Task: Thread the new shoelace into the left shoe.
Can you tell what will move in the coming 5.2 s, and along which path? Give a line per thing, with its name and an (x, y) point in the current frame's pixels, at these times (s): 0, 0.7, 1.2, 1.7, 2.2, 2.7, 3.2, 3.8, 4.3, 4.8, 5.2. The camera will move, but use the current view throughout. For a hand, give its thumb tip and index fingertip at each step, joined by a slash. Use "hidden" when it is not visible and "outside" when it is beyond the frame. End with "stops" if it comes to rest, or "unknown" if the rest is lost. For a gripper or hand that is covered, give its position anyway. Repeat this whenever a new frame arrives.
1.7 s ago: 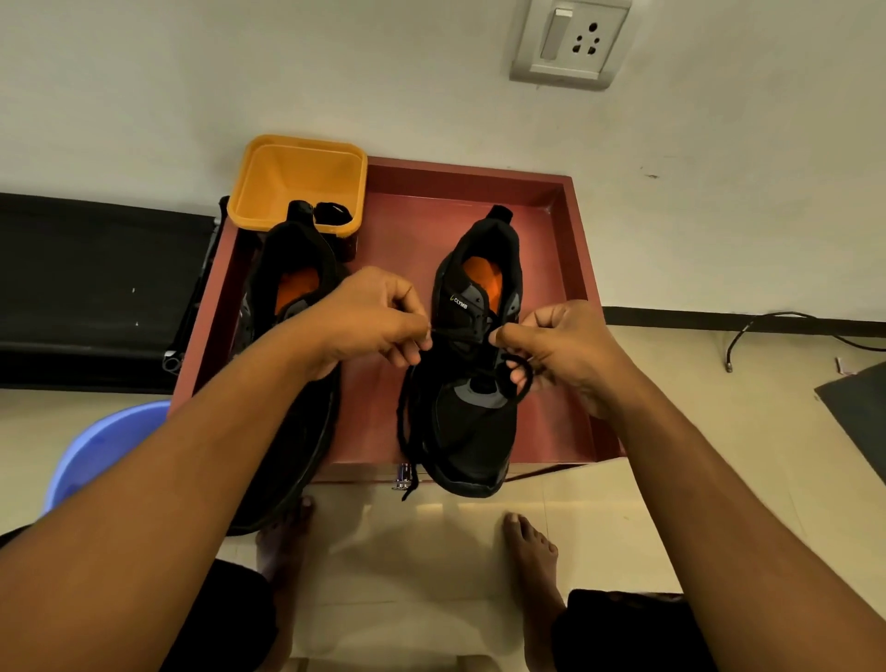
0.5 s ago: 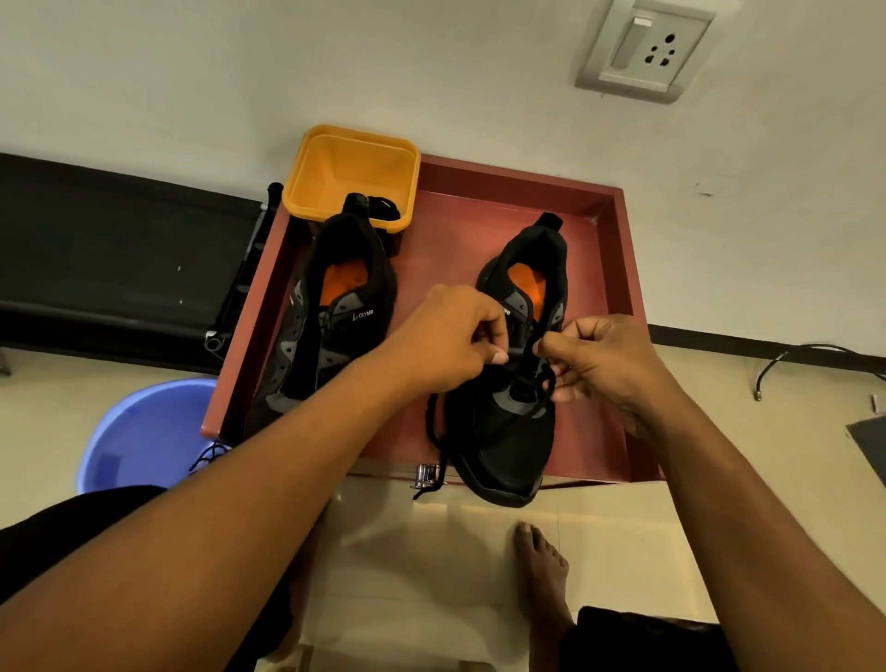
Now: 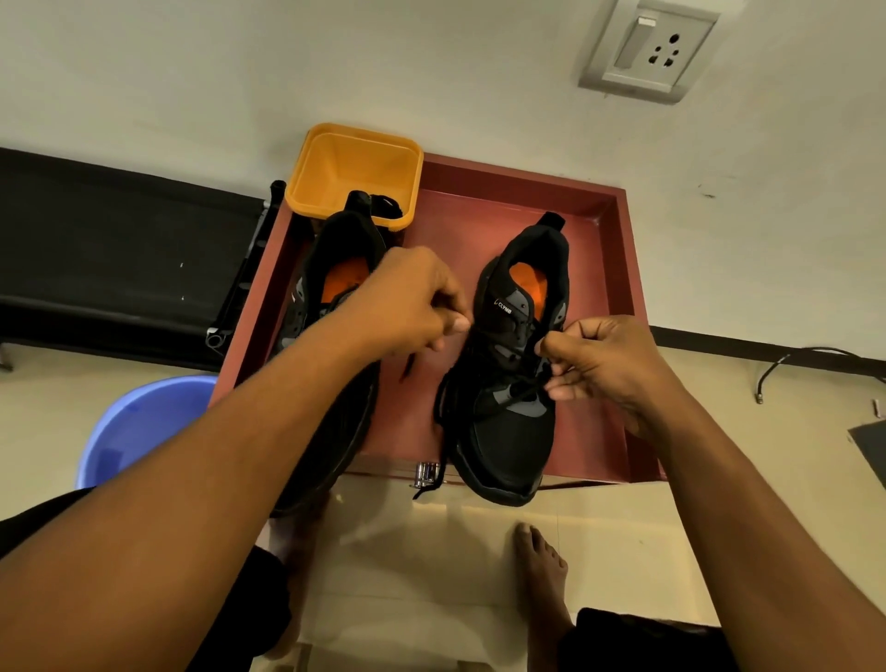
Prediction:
black sneaker with orange insole: (509, 367) (506, 364) (507, 364) (508, 363) (514, 359) (515, 364) (518, 359) (515, 357) (538, 363) stops
black shoelace: (501, 355) (497, 345) (500, 341) (515, 352) (504, 334) (527, 357) (512, 350) (506, 347) (544, 395) (574, 407) (524, 391)
left hand: (462, 323)/(467, 322) (457, 324)/(454, 326) (463, 320)/(460, 316) (498, 340)/(494, 334) (460, 305)/(464, 308) (524, 346)/(520, 332) (494, 326)/(491, 328) (473, 318)/(467, 330) (530, 403)/(539, 406) (504, 366)/(481, 369) (525, 399)/(515, 397)
right hand: (539, 347)/(550, 363) (532, 348)/(543, 361) (531, 347)/(544, 362) (527, 344)/(540, 357) (531, 345)/(543, 357) (534, 345)/(545, 357) (531, 345)/(542, 358) (531, 347)/(544, 360) (529, 350)/(532, 362) (636, 470)/(634, 465) (532, 354)/(531, 378)

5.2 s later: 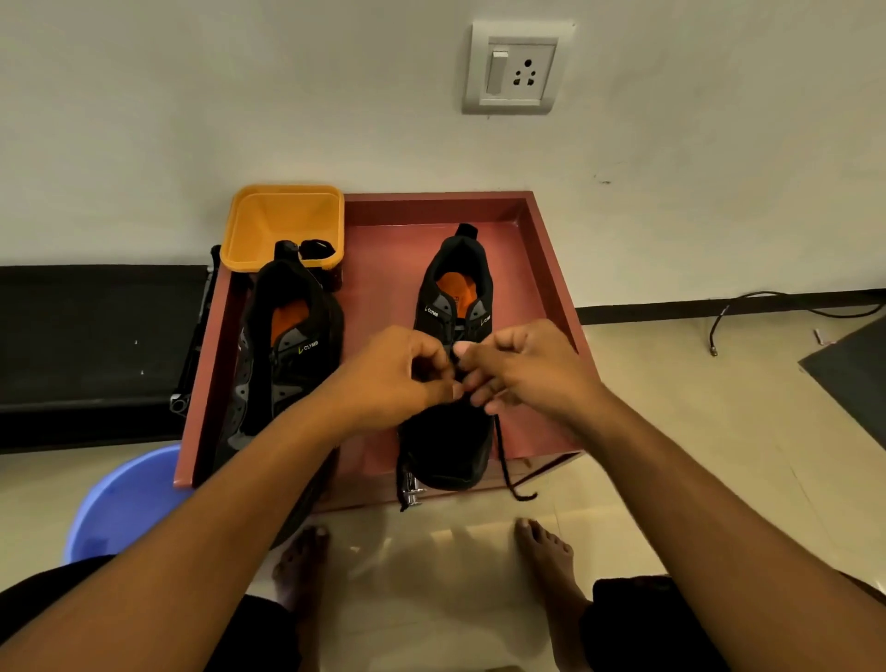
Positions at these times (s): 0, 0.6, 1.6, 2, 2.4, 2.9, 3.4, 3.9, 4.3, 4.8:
black sneaker with orange insole: (451, 360) (459, 361) (474, 346) (474, 346) (474, 346) (474, 346) (484, 349) (489, 354) stops
black shoelace: (462, 384) (467, 364) (482, 367) (490, 375) (482, 376) (493, 360) (531, 375) (543, 392) stops
left hand: (464, 391)/(455, 391) (485, 405)/(445, 313) (456, 381)/(454, 366) (473, 380)/(474, 368) (474, 384)/(473, 385) (473, 365)/(472, 376) (474, 332)/(482, 315) (482, 330)/(478, 321) (489, 333)/(482, 320) (490, 334)/(482, 320)
right hand: (462, 350)/(468, 372) (474, 351)/(472, 363) (513, 362)/(512, 362) (502, 367)/(498, 367) (494, 370)/(489, 370) (516, 340)/(512, 337) (543, 294)/(538, 291) (526, 327)/(521, 323) (509, 334)/(505, 332) (498, 324)/(506, 322)

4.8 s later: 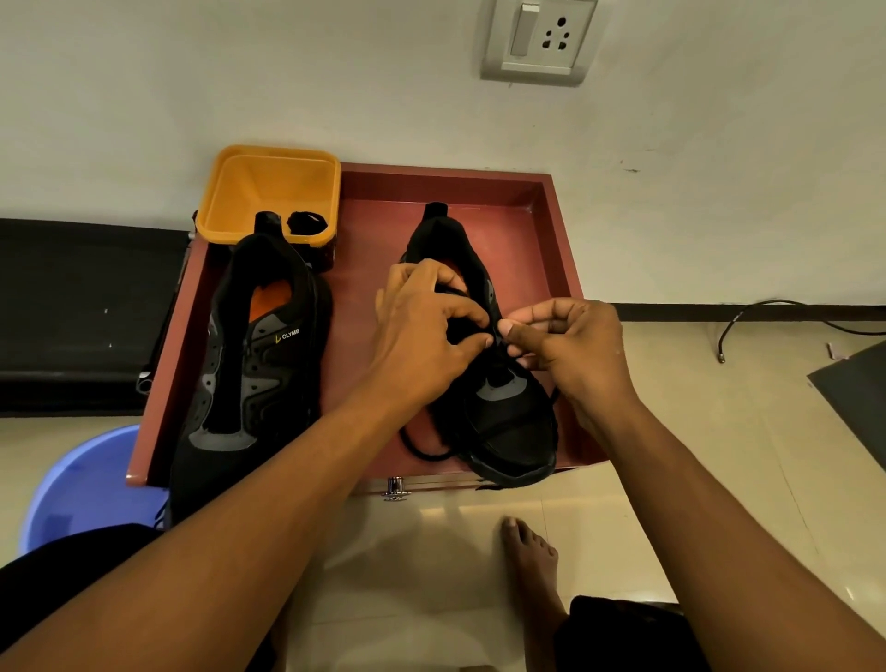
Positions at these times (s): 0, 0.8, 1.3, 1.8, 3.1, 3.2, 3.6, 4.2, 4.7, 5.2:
black sneaker with orange insole: (485, 360) (489, 365) (472, 365) (468, 369) (444, 371) stops
black shoelace: (540, 409) (543, 395) (476, 347) (497, 348) (460, 361) (451, 355) (459, 360) (438, 338) (444, 344) (449, 347)
left hand: (492, 335)/(484, 318) (484, 338)/(485, 338) (425, 346)/(423, 341) (480, 343)/(468, 336) (446, 345)/(448, 327) (430, 342)/(433, 333) (453, 349)/(446, 333) (392, 320)/(388, 320) (414, 322)/(413, 313) (427, 328)/(431, 324)
right hand: (502, 324)/(512, 322) (489, 312)/(505, 326) (492, 320)/(508, 330) (488, 318)/(504, 332) (467, 322)/(482, 331) stops

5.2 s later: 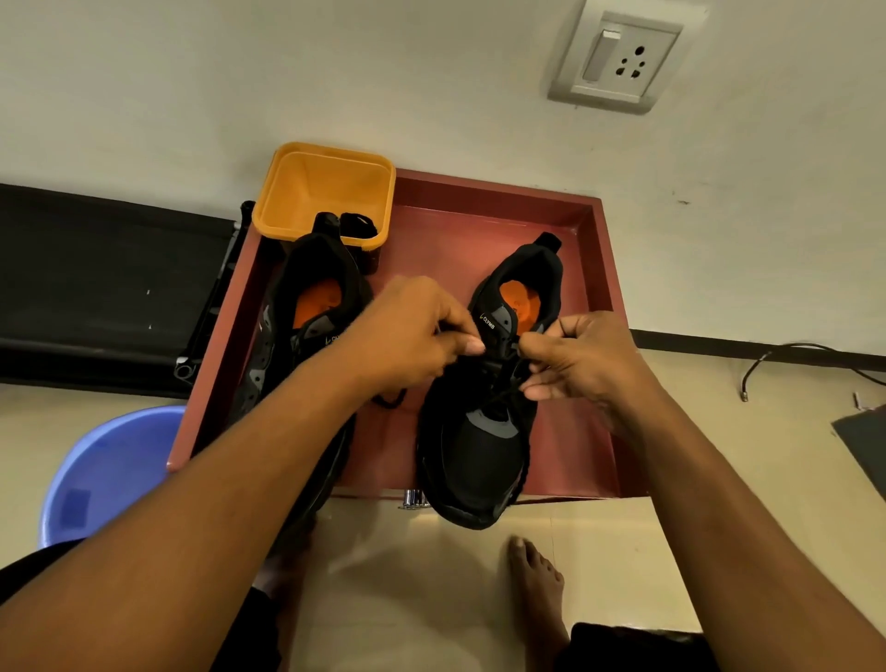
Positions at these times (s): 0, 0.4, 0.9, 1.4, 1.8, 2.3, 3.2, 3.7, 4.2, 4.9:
black sneaker with orange insole: (487, 387) (485, 386) (487, 385) (485, 384) (486, 383) (486, 384) (485, 385) (489, 386) (489, 371) (505, 390)
black shoelace: (497, 366) (486, 352) (505, 363) (493, 356) (509, 355) (494, 335) (454, 298) (474, 275) (578, 403) (561, 381)
left hand: (477, 345)/(480, 341) (445, 321)/(446, 319) (475, 343)/(473, 338) (455, 325)/(454, 334) (505, 325)/(499, 320) (457, 299)/(458, 287) (470, 314)/(485, 279) (475, 304)/(478, 284) (636, 558)/(591, 549) (518, 472)/(482, 331)
right hand: (518, 347)/(529, 355) (517, 347)/(531, 354) (516, 343)/(532, 354) (523, 345)/(535, 359) (520, 343)/(536, 358) (522, 346)/(533, 358) (519, 344)/(533, 357) (520, 346)/(533, 360) (552, 345)/(520, 387) (587, 383)/(586, 382)

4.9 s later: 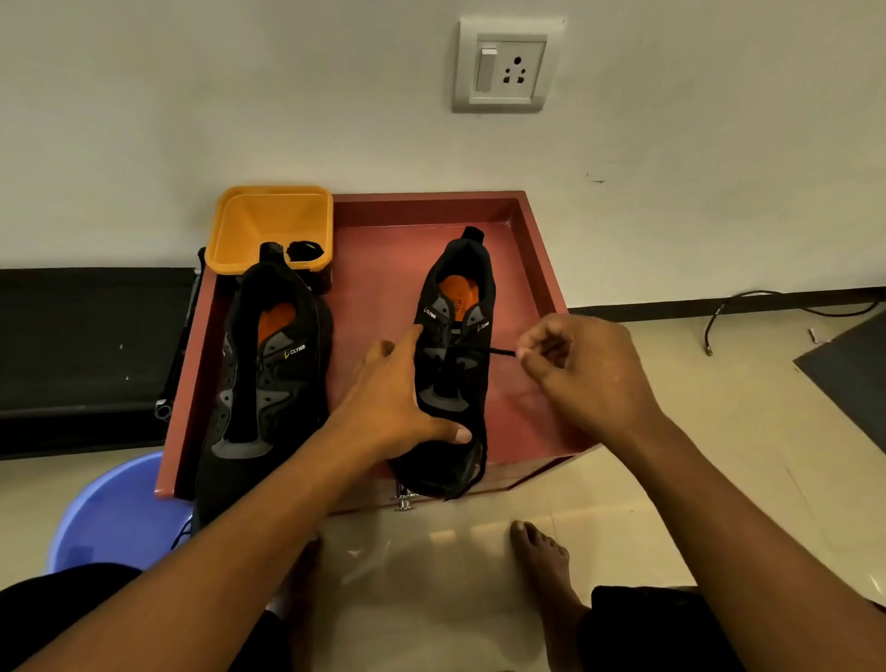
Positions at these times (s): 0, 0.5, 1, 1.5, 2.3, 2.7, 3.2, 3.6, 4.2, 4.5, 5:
black shoelace: (498, 352) (476, 366) (459, 347) (447, 344) (446, 353) (451, 348) (452, 357) (448, 350) (446, 356) (447, 365) (446, 365)
left hand: (473, 438)/(426, 322) (485, 413)/(433, 329) (453, 355)/(453, 319) (414, 335)/(421, 335) (410, 353)/(414, 352) (416, 346)/(417, 349) (452, 367)/(454, 356) (441, 335)/(439, 333) (422, 332)/(419, 335) (423, 340)/(421, 345) (427, 337)/(426, 341)
right hand: (521, 350)/(519, 348) (480, 369)/(479, 376) (468, 339)/(466, 339) (474, 346)/(471, 343) (485, 351)/(484, 348) (491, 347)/(489, 343) (457, 353)/(463, 348) (460, 337)/(455, 327) (461, 327)/(448, 316) (458, 339)/(453, 340) (452, 341)/(446, 342)

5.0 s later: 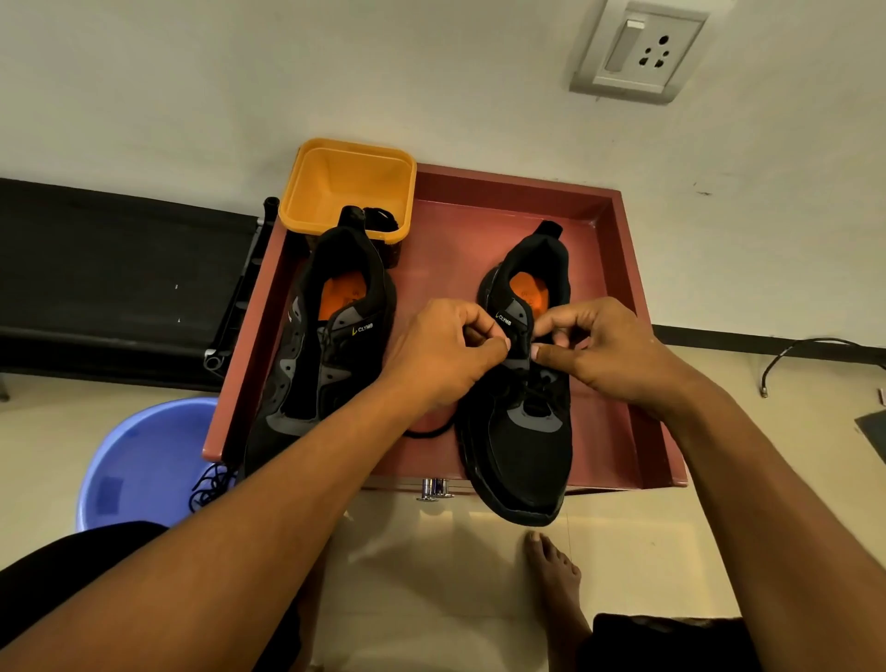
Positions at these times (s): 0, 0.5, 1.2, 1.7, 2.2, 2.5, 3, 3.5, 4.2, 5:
black sneaker with orange insole: (519, 378) (520, 378) (520, 378) (519, 383) (521, 385) (516, 389) (485, 383) (487, 371) stops
black shoelace: (523, 374) (527, 375) (523, 374) (526, 383) (523, 381) (522, 384) (499, 365) (513, 345) (519, 354) (510, 357)
left hand: (506, 339)/(505, 344) (509, 345)/(506, 349) (505, 345)/(499, 341) (515, 349)/(512, 353) (520, 369)/(500, 351) (518, 372)/(522, 321) (476, 295)/(481, 324) (472, 304)/(482, 313) (477, 310)/(478, 319) (466, 311)/(472, 326)
right hand: (530, 348)/(526, 349) (531, 349)/(524, 348) (529, 349)/(525, 349) (526, 353)/(517, 353) (523, 366)/(519, 370) (517, 370)/(520, 377) (531, 343)/(522, 355) (538, 303)/(515, 325) (535, 341)/(530, 338) (533, 333)/(527, 337)

